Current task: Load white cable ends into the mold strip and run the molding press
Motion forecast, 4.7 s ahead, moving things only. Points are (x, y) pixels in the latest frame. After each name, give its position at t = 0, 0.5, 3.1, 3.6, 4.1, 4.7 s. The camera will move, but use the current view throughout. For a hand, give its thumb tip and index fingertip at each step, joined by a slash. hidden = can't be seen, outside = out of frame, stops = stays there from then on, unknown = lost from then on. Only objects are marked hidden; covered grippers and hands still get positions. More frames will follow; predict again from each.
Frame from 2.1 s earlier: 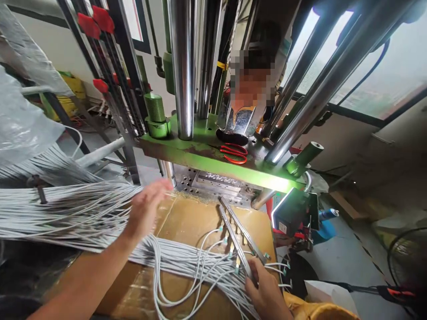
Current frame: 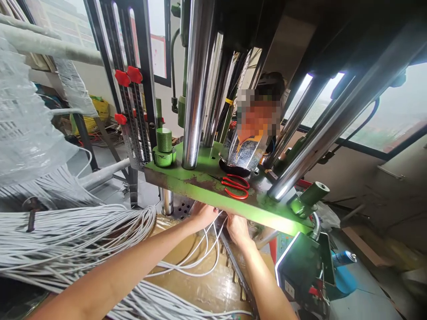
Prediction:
metal mold strip: (236, 269) (236, 269) (236, 269) (236, 269) (240, 265) (243, 260)
bunch of white cables: (212, 236) (210, 242) (207, 245) stops

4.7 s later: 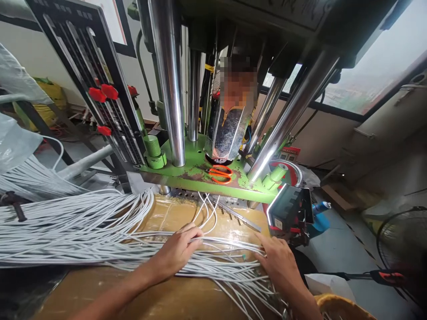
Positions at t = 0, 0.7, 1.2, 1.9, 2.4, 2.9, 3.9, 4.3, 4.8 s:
metal mold strip: (240, 218) (240, 218) (240, 218) (240, 218) (233, 213) (229, 236) (230, 242) stops
bunch of white cables: hidden hidden (225, 278) (205, 296) (198, 271) (211, 285) (211, 266) (205, 260) (211, 268)
left hand: (202, 238)/(201, 246) (210, 249)/(212, 255) (214, 296)/outside (218, 283)/(213, 304) (214, 264)/(212, 267) (214, 282)/(230, 280) (224, 260)/(227, 267) (219, 248)/(221, 250) (216, 257)/(231, 256)
right hand: (259, 250)/(253, 237) (232, 264)/(227, 265) (218, 290)/(216, 282) (220, 272)/(209, 259) (249, 224)/(244, 221) (235, 267)/(233, 246) (227, 272)/(233, 245) stops

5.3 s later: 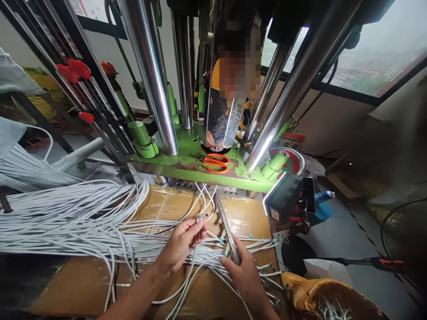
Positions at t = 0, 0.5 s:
bunch of white cables: (195, 244) (203, 239)
left hand: (205, 221)/(208, 219) (207, 229)/(218, 228)

